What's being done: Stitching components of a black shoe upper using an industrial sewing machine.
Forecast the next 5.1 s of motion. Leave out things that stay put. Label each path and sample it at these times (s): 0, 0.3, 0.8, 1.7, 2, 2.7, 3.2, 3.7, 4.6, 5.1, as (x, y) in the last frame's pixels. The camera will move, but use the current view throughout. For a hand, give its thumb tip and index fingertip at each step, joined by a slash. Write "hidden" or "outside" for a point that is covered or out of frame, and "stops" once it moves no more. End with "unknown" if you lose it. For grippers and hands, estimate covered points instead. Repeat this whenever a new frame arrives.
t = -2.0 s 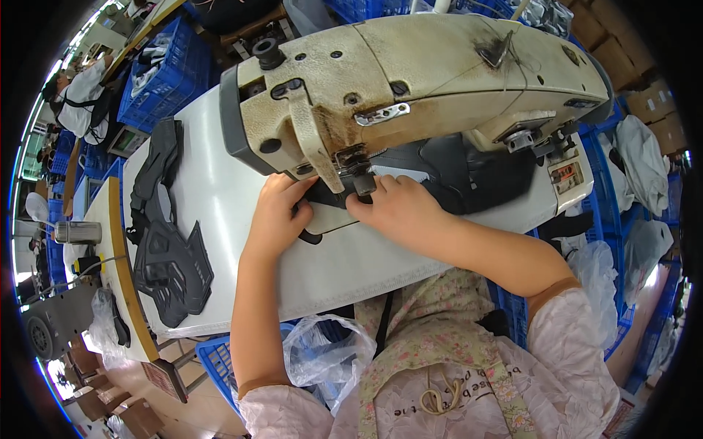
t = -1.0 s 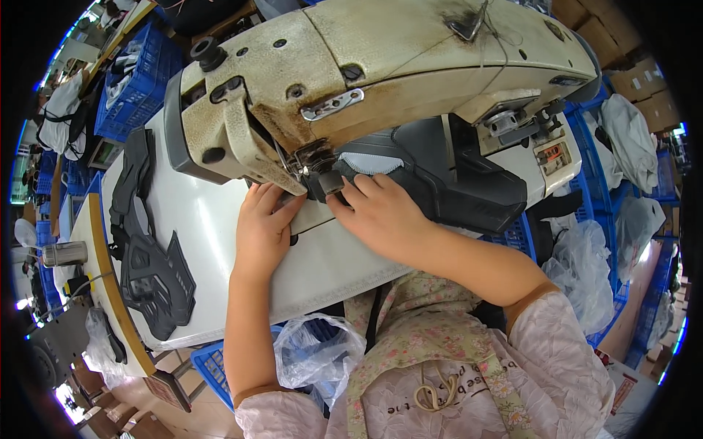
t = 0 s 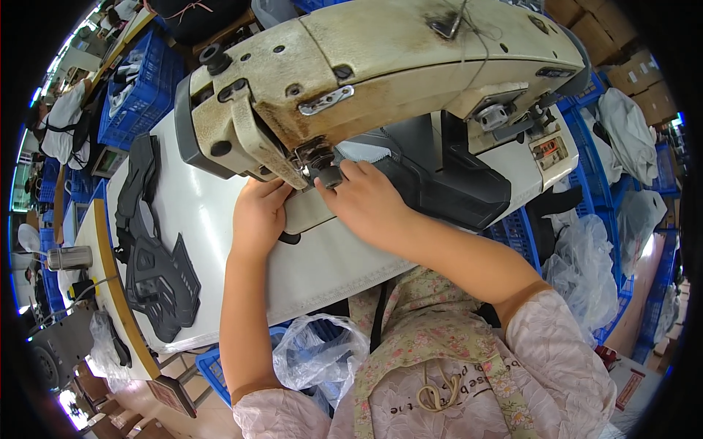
black shoe upper: (415, 165) (411, 163) (409, 167) (399, 171) (400, 170) (377, 171) (383, 165) (376, 166) (274, 178) (215, 189)
orange thread snips: (547, 148) (547, 148) (547, 148) (547, 148) (547, 148) (547, 148) (547, 148) (547, 148) (551, 163) (270, 219)
gray sewing machine handwheel: (580, 66) (580, 66) (580, 66) (580, 66) (580, 66) (580, 66) (560, 62) (569, 62) (580, 64) (580, 64)
left hand: (275, 196)/(293, 178) (272, 190)/(292, 171) (269, 191)/(283, 177) (267, 192)/(280, 178) (269, 190)/(282, 176) (265, 184)/(270, 179) (271, 179)/(278, 174) (274, 176)/(275, 162) (228, 195)/(225, 172) (243, 244)/(226, 227)
right hand: (340, 200)/(327, 182) (333, 191)/(328, 179) (331, 193)/(326, 177) (326, 195)/(327, 187) (327, 195)/(328, 184) (568, 112)/(578, 97) (567, 85)/(564, 82) (576, 71)/(566, 81) (542, 168)/(545, 161) (293, 230)/(280, 213)

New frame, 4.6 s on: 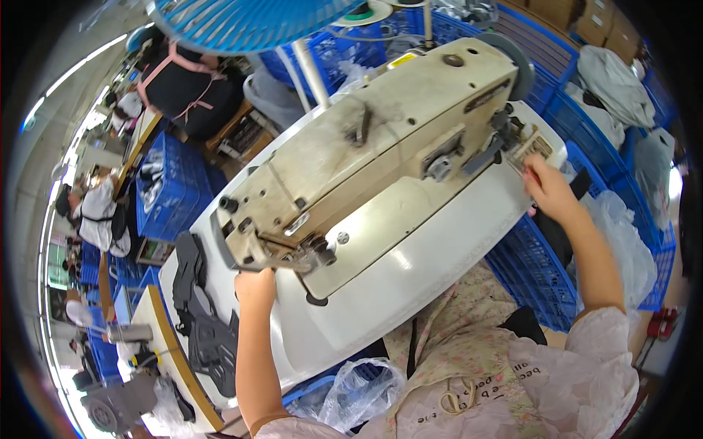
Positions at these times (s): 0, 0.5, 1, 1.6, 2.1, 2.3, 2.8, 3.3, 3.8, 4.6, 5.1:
black shoe upper: (298, 257) (252, 274) (254, 277) (230, 259) (205, 338) (215, 341) (222, 391) outside hidden hidden hidden
black shoe upper with loop: (198, 318) (198, 318) (198, 318) (198, 318) (198, 318) (198, 318) (198, 318) (198, 318) (198, 318) (199, 322) (233, 324)
orange thread snips: (527, 170) (298, 293) (293, 288) (348, 305) (263, 375) (263, 383) (285, 379) (308, 406) (343, 376) (521, 170) (532, 161)
black fabric lining piece: (571, 192) (571, 192) (571, 192) (571, 192) (571, 192) (571, 192) (571, 192) (571, 192) (571, 192) (571, 192) (549, 204)
left hand: (264, 277)/(258, 258) (284, 314)/(268, 303) (285, 309)/(270, 302) (236, 279)/(221, 259) (269, 393)/(222, 374) (281, 396)/(235, 379) outside/(248, 437) outside (262, 387)/(235, 375) (175, 348)/(166, 347) (286, 367)/(279, 357)
right hand: (522, 178)/(523, 170) (318, 298)/(306, 287) (314, 291)/(301, 281) (353, 315)/(333, 293) (275, 383)/(251, 358) (274, 390)/(251, 364) (312, 380)/(283, 349) (329, 398)/(304, 385) (354, 377)/(334, 362) (521, 171)/(508, 164) (540, 251)/(548, 234)

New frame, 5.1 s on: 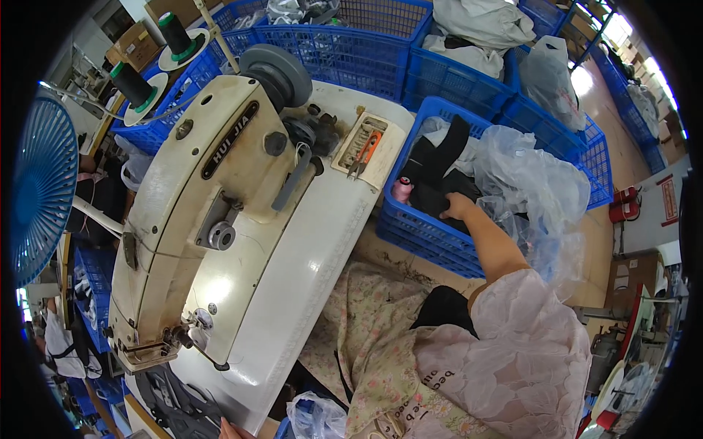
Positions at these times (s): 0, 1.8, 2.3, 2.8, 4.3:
black shoe upper with loop: (178, 404) (279, 318) (283, 322) stops
black fabric lining piece: (435, 167) (277, 272) (281, 260) (281, 261) (279, 267)
left hand: (233, 424)/(223, 418) (264, 342)/(225, 337) (260, 348)/(223, 338) (261, 349)/(224, 333) (262, 349)/(219, 337)
right hand: (442, 218)/(446, 197) (304, 293)/(277, 258) (254, 313)/(235, 319) (253, 321)/(235, 320) (252, 323)/(240, 328)

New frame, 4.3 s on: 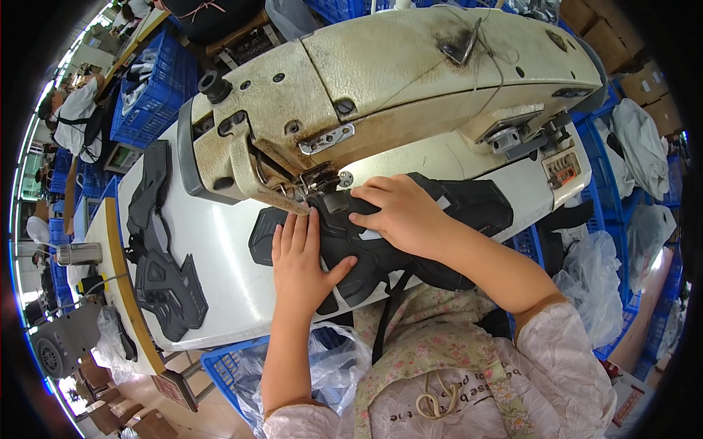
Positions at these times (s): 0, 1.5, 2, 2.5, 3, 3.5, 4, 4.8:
black shoe upper with loop: (371, 244) (369, 237) (372, 238) (372, 237) (364, 226) (358, 223) (344, 247) (340, 244)
black fabric lining piece: (467, 202) (466, 196) (470, 196) (470, 196) (463, 191) (454, 190) hidden hidden
left hand: (351, 258)/(314, 211) (345, 247)/(309, 204) (343, 246)/(309, 206) (343, 246)/(300, 206) (334, 233)/(290, 191) (325, 222)/(301, 190) (322, 221)/(296, 193) (315, 225)/(292, 188)
right hand: (373, 226)/(354, 220) (373, 213)/(353, 209) (371, 214)/(357, 209) (372, 214)/(354, 209) (366, 201)/(346, 195) (361, 192)/(343, 185) (352, 220)/(346, 203) (346, 215)/(336, 193)

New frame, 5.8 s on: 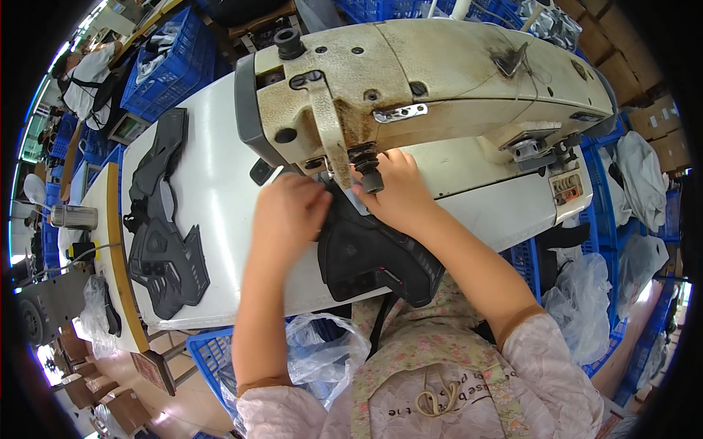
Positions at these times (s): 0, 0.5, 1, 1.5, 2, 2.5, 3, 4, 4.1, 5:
black shoe upper with loop: (346, 222) (328, 241) (319, 236) (316, 230) (313, 224) (322, 227) (332, 225) (350, 215) stops
left hand: (328, 200)/(320, 183) (318, 214)/(323, 187) (312, 213)/(327, 192) (309, 211)/(325, 193) (307, 204)/(316, 191) (308, 210)/(318, 195) (305, 216)/(316, 196) (325, 212)/(323, 189) (325, 210)/(321, 186) (332, 204)/(324, 173)
right hand: (362, 191)/(360, 172) (388, 200)/(362, 182) (373, 219)/(352, 203) (367, 222)/(348, 202) (362, 220)/(342, 204) (365, 207)/(345, 201) (367, 193)/(351, 186) (361, 155)/(346, 149) (360, 154)/(348, 146) (374, 181)/(359, 173)

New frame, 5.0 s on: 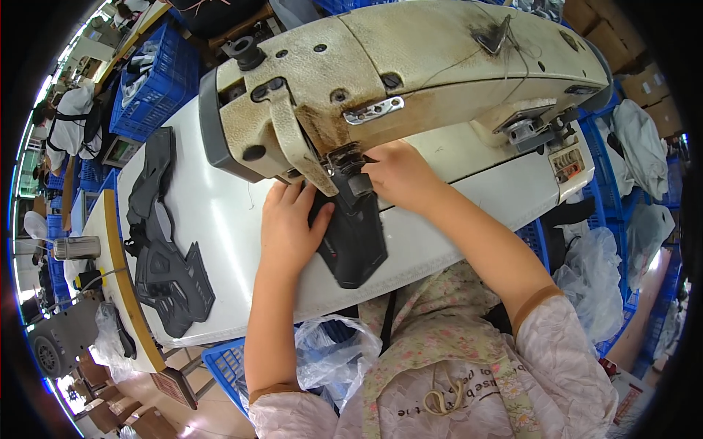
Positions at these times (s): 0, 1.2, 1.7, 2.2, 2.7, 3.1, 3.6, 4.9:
black shoe upper with loop: (346, 219) (335, 220) (329, 218) (323, 207) (320, 204) (325, 200) (325, 208) (327, 203)
left hand: (328, 206)/(316, 175) (329, 210)/(310, 184) (314, 191)/(306, 180) (304, 178)/(299, 175) (305, 177)/(301, 169) (321, 198)/(308, 181) stops
right hand: (369, 178)/(352, 171) (365, 190)/(353, 184) (366, 184)/(348, 177) (365, 169)/(351, 163) (365, 166)/(361, 165) (374, 167)/(369, 165) (598, 133)/(598, 121) (424, 221)/(403, 205)

